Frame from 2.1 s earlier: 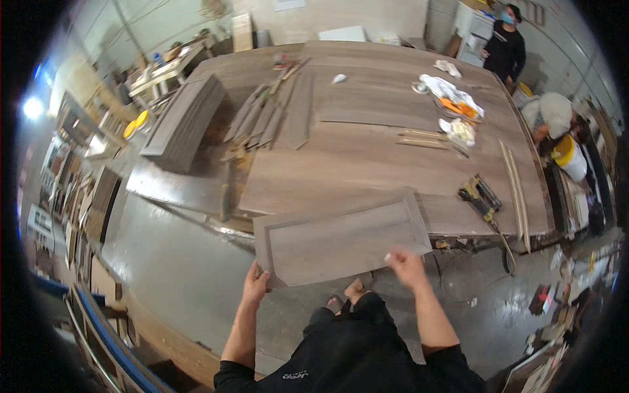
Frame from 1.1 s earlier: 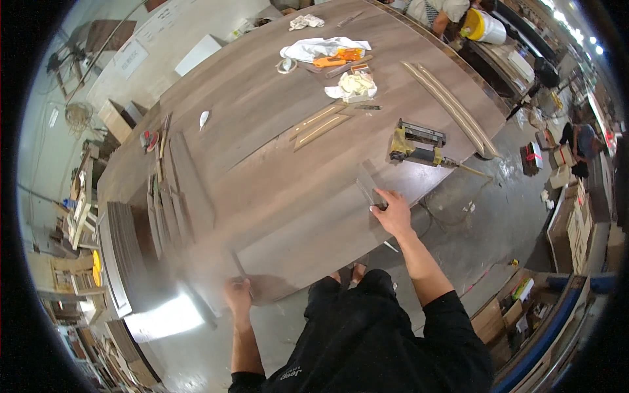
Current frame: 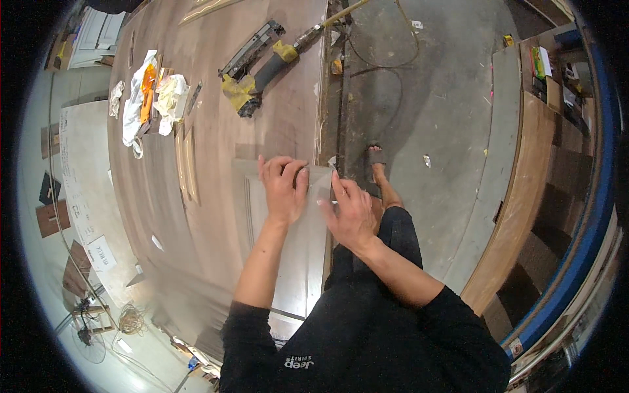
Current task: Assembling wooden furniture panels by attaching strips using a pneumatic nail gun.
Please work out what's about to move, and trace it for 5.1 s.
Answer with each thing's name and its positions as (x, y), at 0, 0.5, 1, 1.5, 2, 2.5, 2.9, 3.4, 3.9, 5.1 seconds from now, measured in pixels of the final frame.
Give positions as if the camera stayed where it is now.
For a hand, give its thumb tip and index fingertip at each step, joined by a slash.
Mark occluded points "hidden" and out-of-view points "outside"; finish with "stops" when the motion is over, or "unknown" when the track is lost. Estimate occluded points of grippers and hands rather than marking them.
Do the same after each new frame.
yellow and black pneumatic nail gun: (258, 71) (258, 71) (258, 71) (255, 69) (339, 99) (382, 195) (368, 197) (367, 196) (409, 203) (573, 117)
left hand: (304, 171)/(304, 163) (303, 171)/(304, 164) (328, 189)/(306, 162) (336, 178)/(315, 159) (340, 176)/(318, 157) (328, 177)/(310, 158) (322, 183)/(306, 163) (321, 183)/(305, 164) (327, 176)/(308, 158) (507, 169)/(511, 116)
right hand: (322, 201)/(335, 171) (321, 203)/(333, 173) (332, 132)/(331, 106) (271, 87)/(236, 80) (331, 121)/(331, 49) (395, 203)/(388, 161) (372, 213)/(362, 168) (374, 211)/(363, 167) (402, 213)/(408, 170) (587, 131)/(581, 88)

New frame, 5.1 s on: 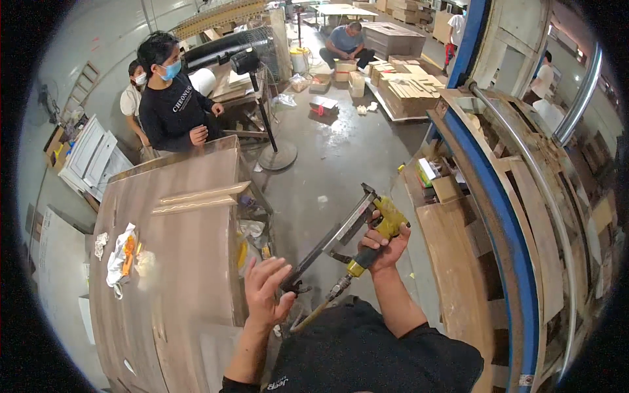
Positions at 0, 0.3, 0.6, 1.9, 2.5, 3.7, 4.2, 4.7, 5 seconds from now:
yellow and black pneumatic nail gun: (371, 231) (360, 237) (337, 249) (243, 202) (224, 201) (227, 202) (224, 199) (229, 201) (229, 193)
left hand: (303, 290)/(290, 266) (300, 283)/(293, 263) (265, 286)/(265, 278) (154, 264)/(152, 266) (150, 266)/(148, 269) (138, 235)/(139, 238) (128, 234)/(131, 236) (153, 233)/(153, 230) (189, 212)/(188, 211)
right hand: (405, 224)/(383, 202) (397, 228)/(376, 205) (379, 232)/(353, 218) (262, 184)/(246, 183) (236, 188)/(222, 187) (237, 189)/(224, 186) (235, 185)/(223, 181) (243, 186)/(229, 181) (243, 175)/(225, 175)

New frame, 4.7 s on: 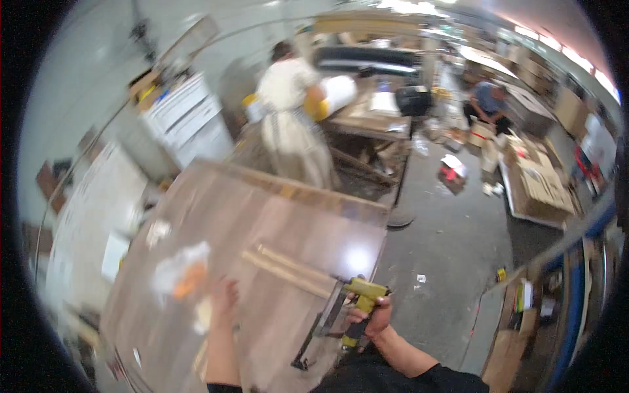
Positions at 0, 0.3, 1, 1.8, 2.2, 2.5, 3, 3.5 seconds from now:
yellow and black pneumatic nail gun: (354, 307) (362, 305) (371, 343) (360, 392) (382, 367) (372, 361) (350, 376) (316, 349)
copper-colored strip of nails: hidden (305, 319) (332, 347) outside (341, 392) hidden hidden hidden
left hand: (228, 279)/(228, 271) (298, 307)/(293, 298) (318, 350)/(312, 349) outside outside/(333, 391) outside/(337, 390) outside outside
right hand: (380, 297)/(361, 277) (391, 294)/(364, 277) (408, 337)/(376, 309) (392, 382)/(356, 361) (410, 351)/(373, 359) (392, 348)/(361, 346) (365, 362)/(335, 366) (322, 328)/(302, 331)

